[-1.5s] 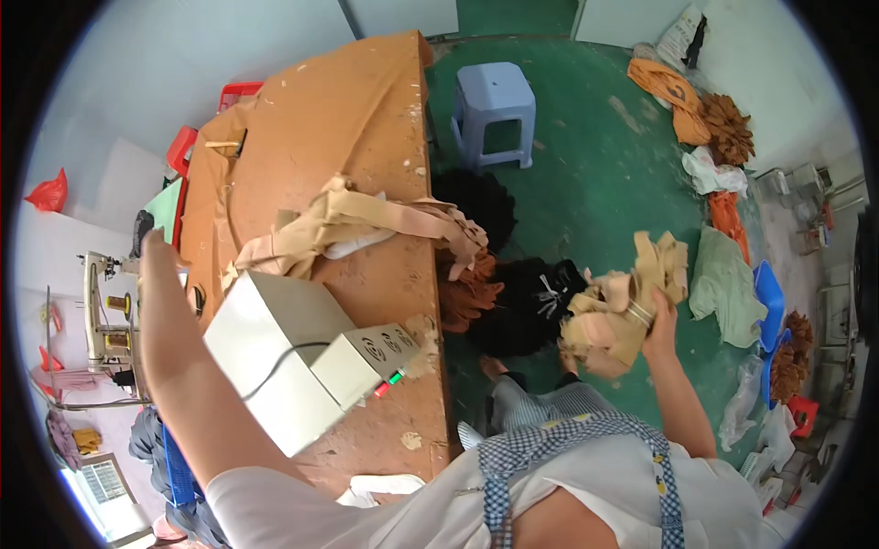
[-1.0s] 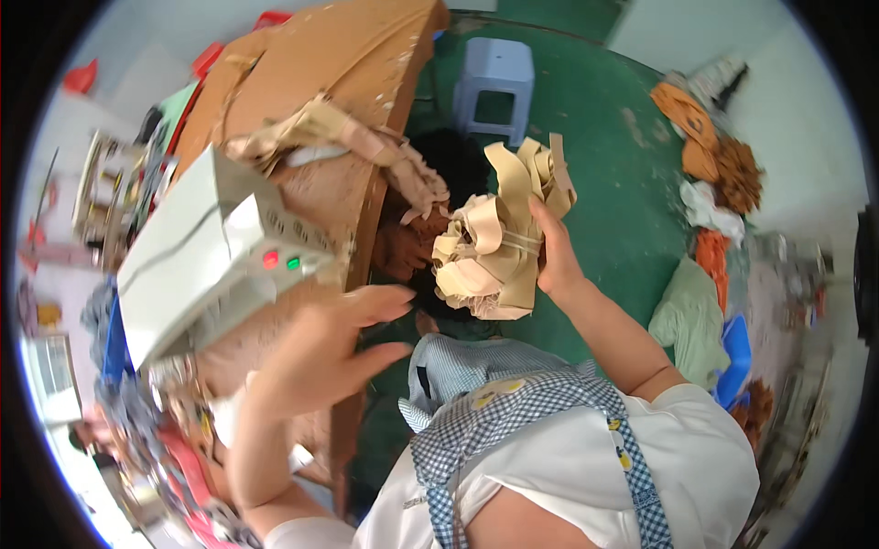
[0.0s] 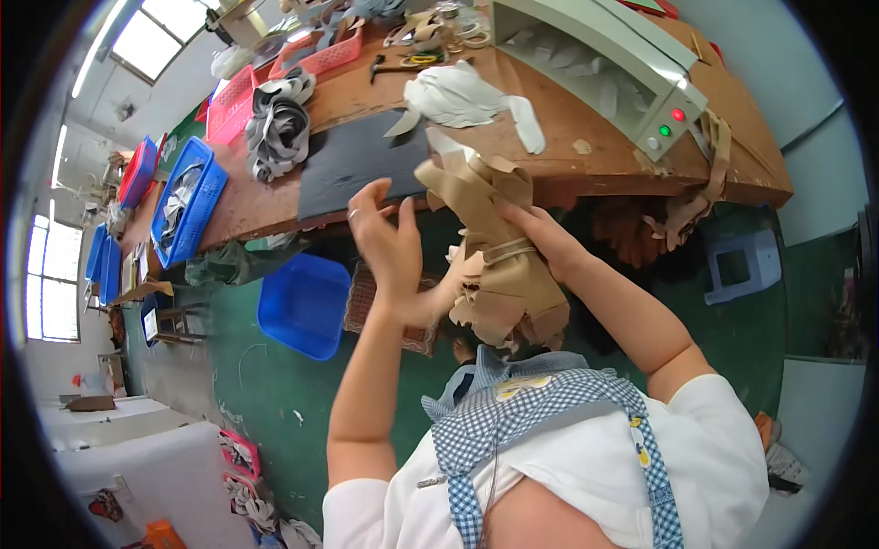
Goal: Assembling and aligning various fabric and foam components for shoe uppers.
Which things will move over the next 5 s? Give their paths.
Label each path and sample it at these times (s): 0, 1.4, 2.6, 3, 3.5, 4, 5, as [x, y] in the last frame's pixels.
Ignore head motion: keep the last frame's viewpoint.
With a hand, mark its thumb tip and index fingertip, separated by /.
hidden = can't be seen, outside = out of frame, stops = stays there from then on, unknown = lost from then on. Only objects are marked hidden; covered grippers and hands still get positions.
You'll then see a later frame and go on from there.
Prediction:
large bundle of tan fabric strips: [505, 254] [338, 111] [407, 10] [323, 0] [354, 51] [284, 27] [281, 17]
smaller bundle of tan fabric strips: [478, 268] [337, 153] [174, 255] [185, 193] [197, 286] [160, 182] [231, 167]
left hand: [416, 205]/[404, 194] [348, 156]/[337, 155] [100, 263]/[101, 263] [135, 212]/[141, 211] [139, 302]/[145, 307] [170, 176]/[158, 183] [263, 74]/[253, 71]
right hand: [499, 202]/[481, 215] [353, 160]/[353, 158] outside outside outside outside outside

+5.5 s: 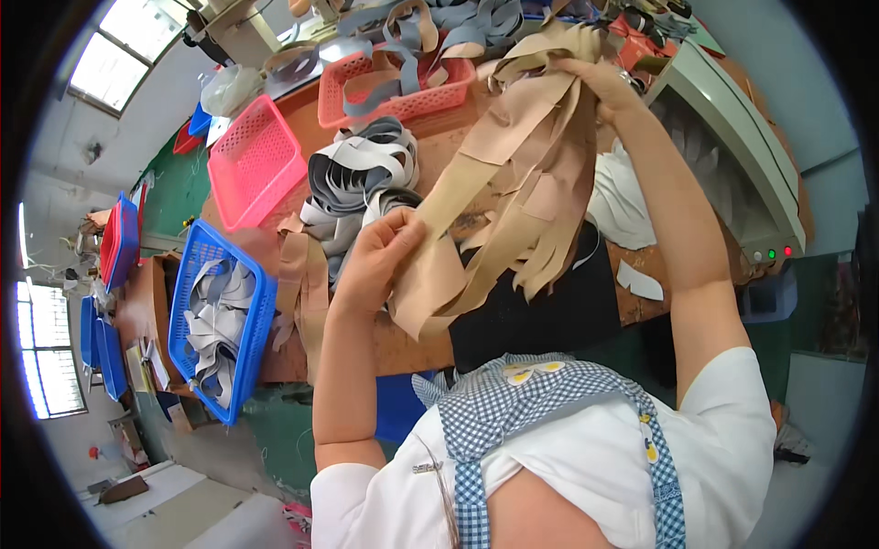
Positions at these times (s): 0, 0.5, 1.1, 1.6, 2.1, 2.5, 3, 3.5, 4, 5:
large bundle of tan fabric strips: [536, 172] [523, 213] [484, 182] [484, 182] [484, 182] [484, 182] [484, 182] [477, 188] [475, 186] [479, 176]
single tan fabric strip: [433, 261] [477, 267] [493, 267] [468, 255] [423, 238] [485, 263] [472, 300] [448, 317] [258, 340] [278, 301]
left hand: [422, 229]/[423, 235] [466, 253]/[471, 257] [446, 247]/[444, 263] [434, 260]/[437, 267] [408, 262]/[408, 266] [473, 284]/[481, 295] [468, 303]/[470, 295] [429, 324]/[439, 324] [233, 312]/[236, 306] [365, 224]/[363, 227]
right hand: [547, 58]/[542, 55] [509, 175]/[523, 184] [523, 244]/[507, 247] [549, 235]/[551, 229] [509, 296]/[507, 283] [504, 314]/[496, 285] [483, 251]/[486, 257] [502, 222]/[494, 225] [448, 195]/[450, 184] [431, 140]/[420, 124]

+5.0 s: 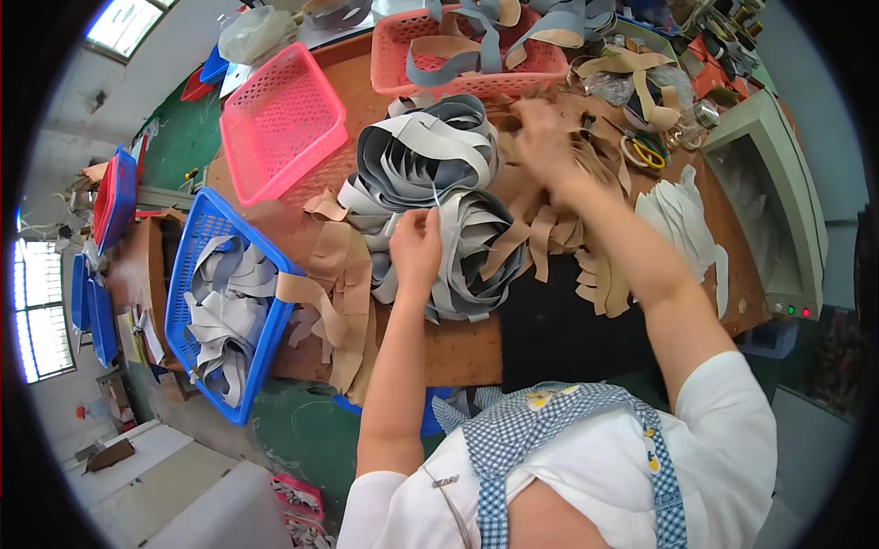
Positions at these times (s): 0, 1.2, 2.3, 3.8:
grey fabric shoe upper loop: hidden hidden [391, 334] [572, 367]
left hand: [432, 215]/[427, 216] [412, 241]/[415, 233] [355, 540]/[220, 541] [509, 409]/[551, 398]
right hand: [526, 132]/[518, 110] [464, 222]/[462, 219] [566, 344]/[564, 340] [594, 387]/[592, 385]

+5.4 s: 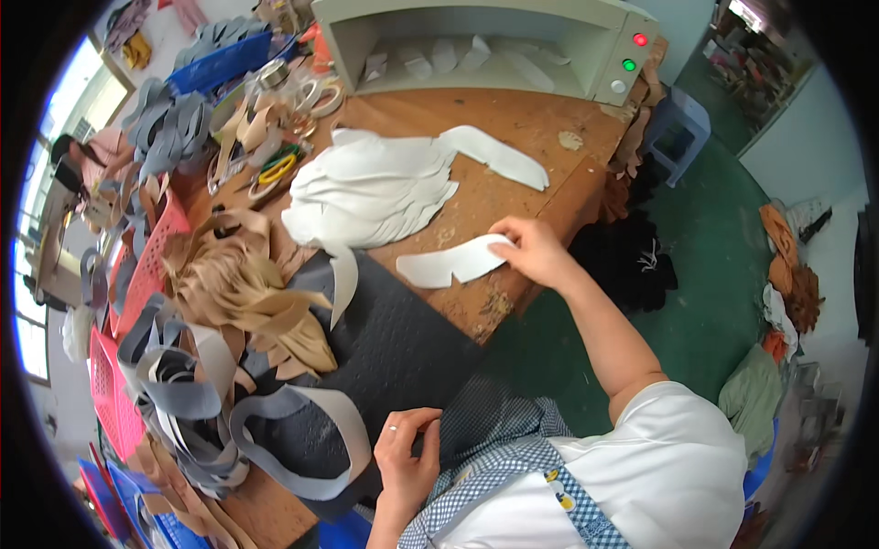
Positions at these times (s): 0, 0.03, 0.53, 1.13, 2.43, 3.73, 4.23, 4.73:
grey fabric shoe upper loop: [302, 439] [302, 439] [302, 439] [302, 439] [302, 439] [291, 435] [284, 441] [280, 443]
white notched heel stiffener: [529, 69] [529, 69] [525, 68] [530, 66] [343, 444] [302, 469] stops
left hand: [427, 423]/[431, 416] [429, 415]/[432, 408] [420, 382]/[422, 379] [421, 383]/[423, 379] [388, 430]/[382, 413] [330, 445]/[342, 426] [326, 459]/[322, 442] [321, 464]/[317, 448]
right hand: [502, 236]/[504, 225] [496, 240]/[497, 230] [541, 82]/[546, 83] [547, 71]/[551, 72] [398, 393]/[383, 383] [349, 429]/[336, 403] [318, 430]/[311, 409] [314, 432]/[307, 413]

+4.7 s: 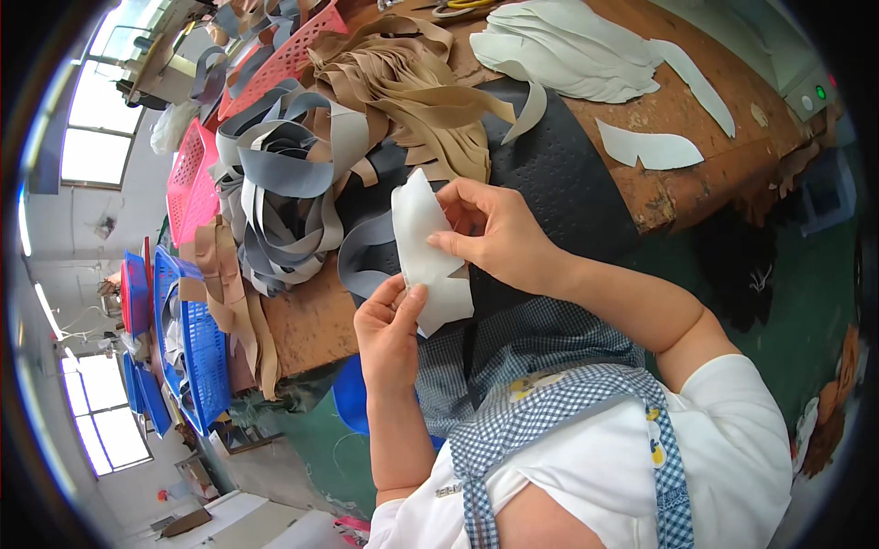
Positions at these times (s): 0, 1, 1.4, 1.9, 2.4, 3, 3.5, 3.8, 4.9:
grey fabric shoe upper loop: [376, 250] [381, 258] [390, 262] [391, 287] [372, 203] [381, 254] [381, 254] [381, 254] [395, 228]
white notched heel stiffener: [430, 255] [441, 271] [460, 275] [460, 302] [628, 192] [583, 109] [501, 301] [517, 284] [469, 239]
left hand: [417, 285]/[418, 268] [449, 309]/[430, 273] [470, 311]/[450, 278] [422, 263]/[436, 261] [222, 221]/[220, 183] [341, 323]/[334, 314] [491, 318]/[485, 291] [488, 358]/[477, 322] [440, 275]/[455, 255]
right hand: [433, 243]/[433, 220] [430, 234]/[443, 204] [450, 233]/[455, 200] [456, 287]/[459, 267] [753, 132]/[734, 122] [629, 116]/[637, 92] [545, 323]/[545, 308] [521, 293]/[504, 292] [471, 258]/[467, 226]

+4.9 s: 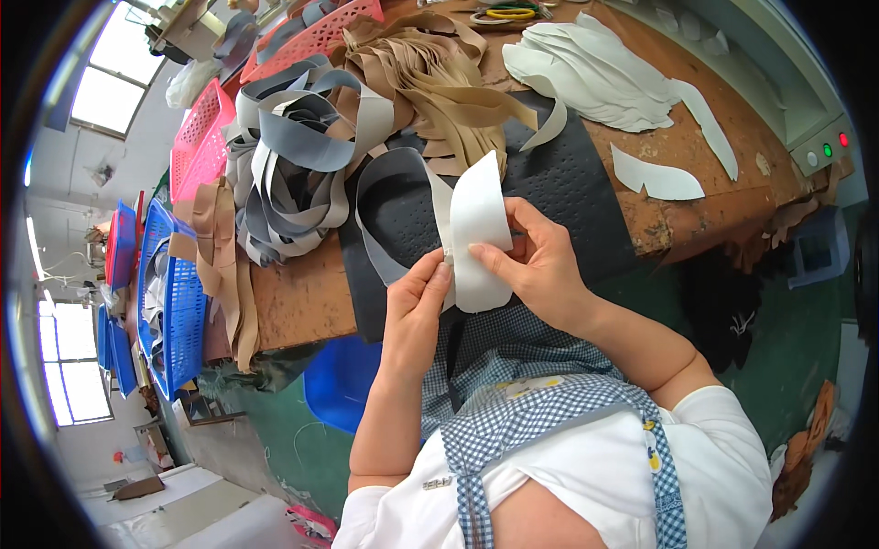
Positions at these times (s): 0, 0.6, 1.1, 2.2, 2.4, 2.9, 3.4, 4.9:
grey fabric shoe upper loop: [405, 213] [392, 222] [387, 224] [392, 233] [406, 223] [414, 179] [461, 182] [458, 197]
white notched heel stiffener: [479, 233] [452, 257] [441, 262] [442, 274] [430, 272] [435, 227] [493, 252] [484, 260]
left hand: [445, 264]/[461, 248] [438, 285]/[441, 270] [427, 294]/[430, 279] [438, 310]/[431, 287] [414, 301]/[407, 287] [395, 252]/[380, 251] [482, 286]/[477, 286] [468, 235]/[472, 224]
right hand: [478, 251]/[479, 220] [454, 253]/[458, 235] [444, 249]/[445, 229] [437, 246]/[444, 211] [448, 228]/[454, 194] [463, 259]/[441, 214] [484, 209]/[469, 221] [500, 291]/[487, 270]

